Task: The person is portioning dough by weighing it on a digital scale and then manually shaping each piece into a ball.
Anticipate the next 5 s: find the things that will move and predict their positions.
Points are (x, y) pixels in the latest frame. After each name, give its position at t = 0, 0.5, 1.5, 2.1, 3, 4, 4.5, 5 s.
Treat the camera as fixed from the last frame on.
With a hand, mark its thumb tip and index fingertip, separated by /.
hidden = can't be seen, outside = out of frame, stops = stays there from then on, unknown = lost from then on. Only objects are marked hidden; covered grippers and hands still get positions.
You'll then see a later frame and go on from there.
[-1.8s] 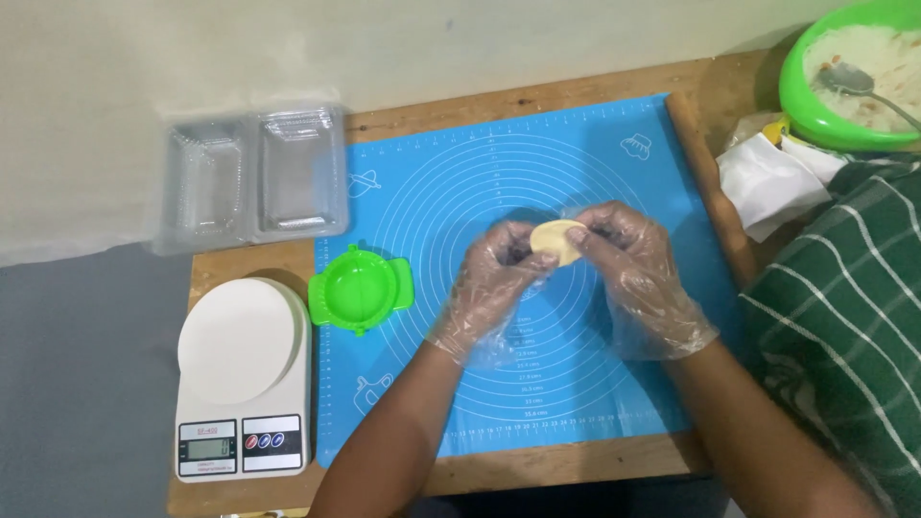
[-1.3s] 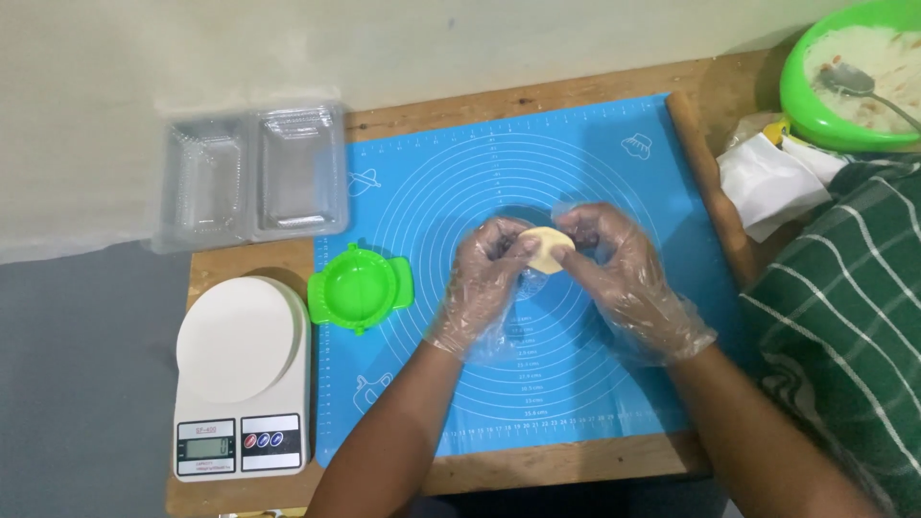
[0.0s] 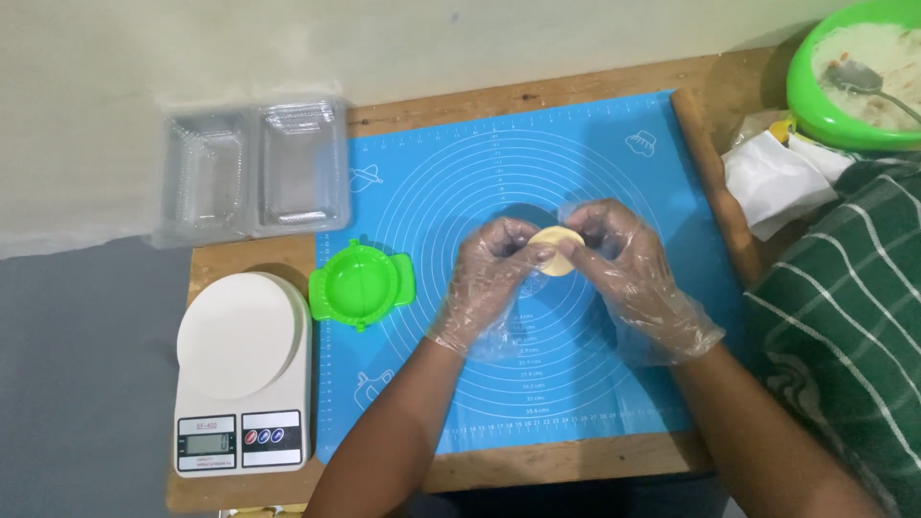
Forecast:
left hand: (557, 248)/(547, 236) (561, 250)/(548, 235) (540, 228)/(543, 214) (560, 253)/(553, 240) (556, 244)/(546, 229) (562, 246)/(546, 235) (556, 241)/(552, 232) (560, 251)/(554, 229)
right hand: (551, 244)/(562, 224) (551, 242)/(560, 215) (549, 248)/(549, 238) (560, 234)/(559, 234) (554, 233)/(555, 231) (553, 239)/(559, 216) (552, 235)/(556, 228) (557, 229)/(559, 224)

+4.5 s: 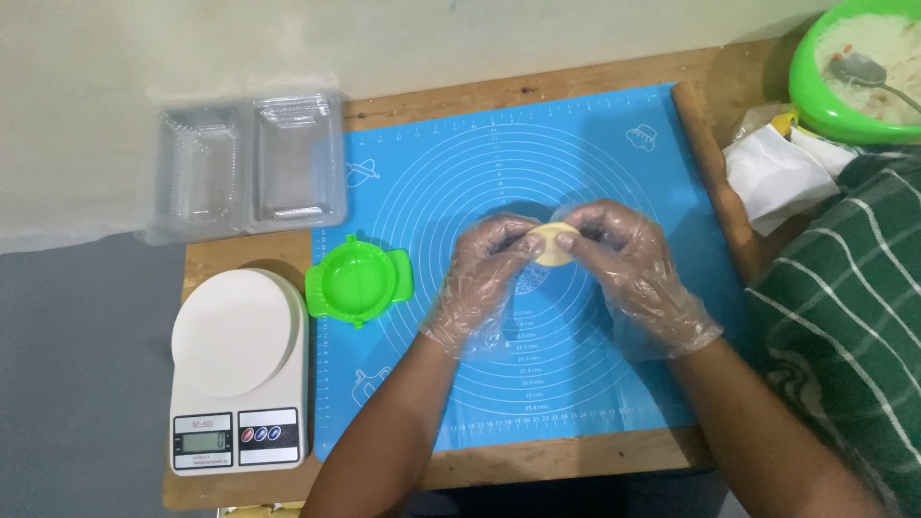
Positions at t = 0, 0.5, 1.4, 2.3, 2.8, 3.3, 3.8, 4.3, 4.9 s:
left hand: (556, 236)/(552, 227) (560, 246)/(554, 224) (555, 243)/(547, 225) (556, 234)/(545, 223) (555, 241)/(548, 230) (551, 241)/(536, 215) (551, 224)/(545, 208) (560, 252)/(550, 231) (547, 228)/(545, 208)

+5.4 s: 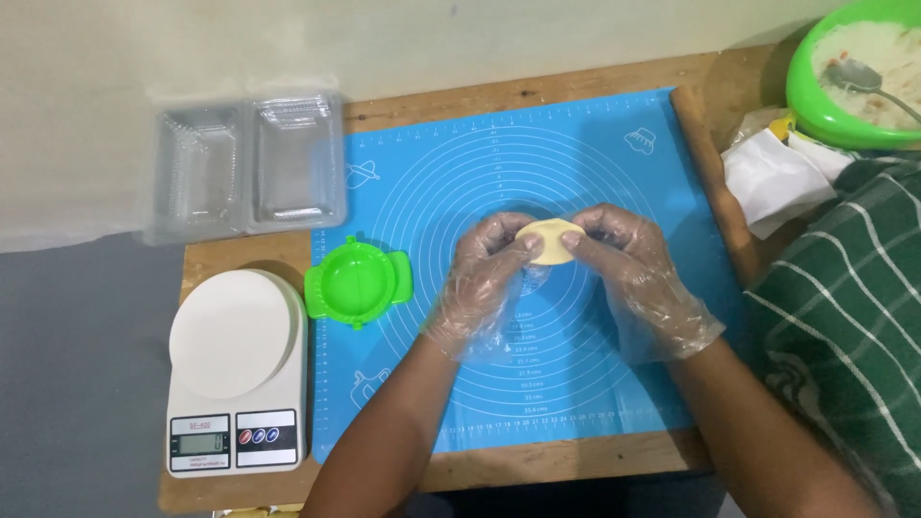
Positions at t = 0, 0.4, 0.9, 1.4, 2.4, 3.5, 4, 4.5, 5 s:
left hand: (548, 239)/(548, 226) (564, 255)/(552, 226) (546, 233)/(532, 207) (557, 242)/(550, 226) (553, 248)/(547, 230) (556, 254)/(550, 230) (549, 237)/(542, 214) (546, 242)/(544, 231) (555, 248)/(544, 229)

